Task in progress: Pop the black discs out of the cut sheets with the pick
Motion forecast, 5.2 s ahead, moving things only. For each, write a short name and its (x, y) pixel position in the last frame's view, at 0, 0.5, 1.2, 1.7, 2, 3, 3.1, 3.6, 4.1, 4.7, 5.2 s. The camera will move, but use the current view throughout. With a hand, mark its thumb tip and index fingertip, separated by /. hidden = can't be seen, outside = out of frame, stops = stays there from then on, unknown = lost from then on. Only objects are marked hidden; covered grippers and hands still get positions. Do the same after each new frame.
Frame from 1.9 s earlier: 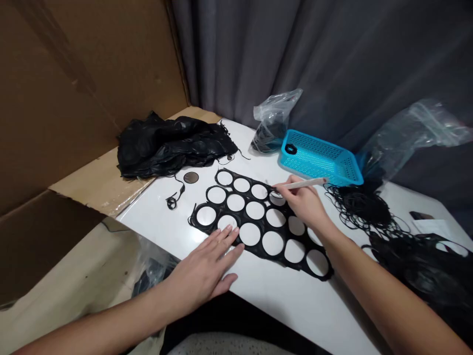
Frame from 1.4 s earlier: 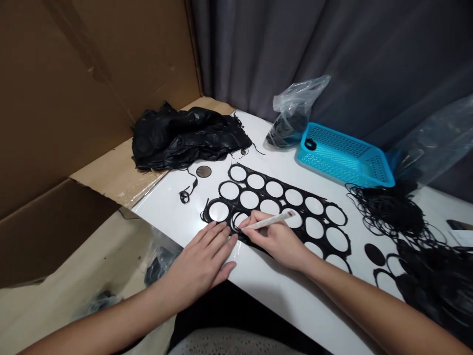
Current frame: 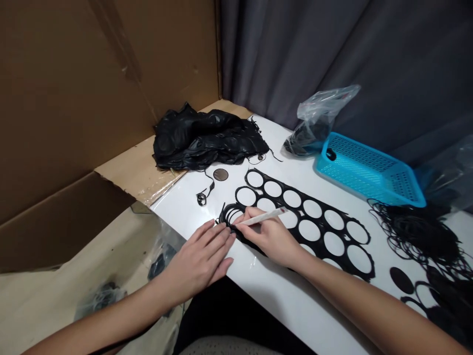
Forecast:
white pick tool: (262, 217) (257, 231) outside outside (448, 259) outside (468, 240) (385, 251) (410, 239) (386, 243) (431, 237)
bunch of thin black rubber rings: (233, 216) (232, 216) (380, 192) hidden hidden hidden hidden hidden hidden hidden hidden
thin black rubber ring: hidden hidden hidden hidden hidden hidden hidden (338, 239) (354, 252) (346, 255) (366, 226)
left hand: (231, 257)/(237, 238) (230, 256)/(236, 239) (228, 242)/(236, 232) (304, 235)/(314, 229) (324, 256)/(343, 245) (330, 274)/(351, 251) (327, 269)/(349, 243) (307, 265)/(327, 246) (343, 253)/(363, 228) (342, 252)/(355, 231) (326, 235)/(332, 232)
right hand: (239, 223)/(244, 231) (239, 231)/(238, 237) (402, 183)/(415, 193) outside (401, 245)/(398, 253) (450, 229)/(450, 236) (420, 227)/(425, 240) (351, 242)/(351, 249) (371, 241)/(369, 248) (366, 245)/(350, 246) (381, 227)/(382, 237)

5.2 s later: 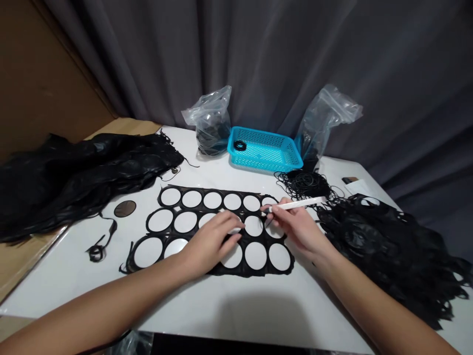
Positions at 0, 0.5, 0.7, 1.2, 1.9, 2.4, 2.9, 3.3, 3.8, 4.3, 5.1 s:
white pick tool: (297, 204) (282, 228) (280, 234) (301, 179) (271, 203) (270, 206) (268, 193) (290, 167) (254, 193) (251, 201) (283, 170)
thin black rubber ring: (265, 213) (255, 225) (255, 225) (282, 184) hidden hidden hidden hidden hidden hidden hidden
small bunch of thin black rubber rings: hidden hidden hidden hidden (250, 203) (250, 203) (251, 200) (268, 185) (232, 202) (228, 205) (274, 163)
left hand: (240, 236)/(247, 229) (240, 261)/(252, 238) (240, 261)/(252, 240) (238, 264)/(250, 241) (246, 242)/(249, 216) (247, 241)/(250, 217) (244, 242)/(249, 217) (240, 244)/(245, 219) (227, 240)/(229, 215) stops
right hand: (270, 211)/(277, 216) (258, 231)/(262, 239) (258, 235)/(262, 243) (286, 182)/(290, 188) (254, 208)/(256, 212) (254, 208)/(256, 213) (264, 202)/(258, 201) (284, 171)/(286, 175) (237, 200)/(243, 205) (233, 207)/(234, 211) (276, 167)/(276, 171)

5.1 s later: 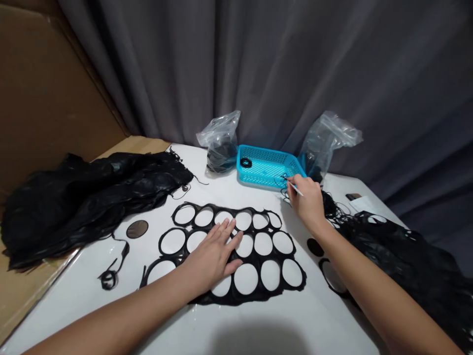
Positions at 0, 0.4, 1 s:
white pick tool: (294, 187) (265, 195) (280, 167)
small bunch of thin black rubber rings: (285, 180) (245, 223) (248, 186)
left hand: (239, 262)/(243, 235) (253, 233)/(244, 191) (238, 189)/(233, 176)
right hand: (287, 184)/(287, 188) (249, 222)/(259, 214) (267, 176)/(272, 179)

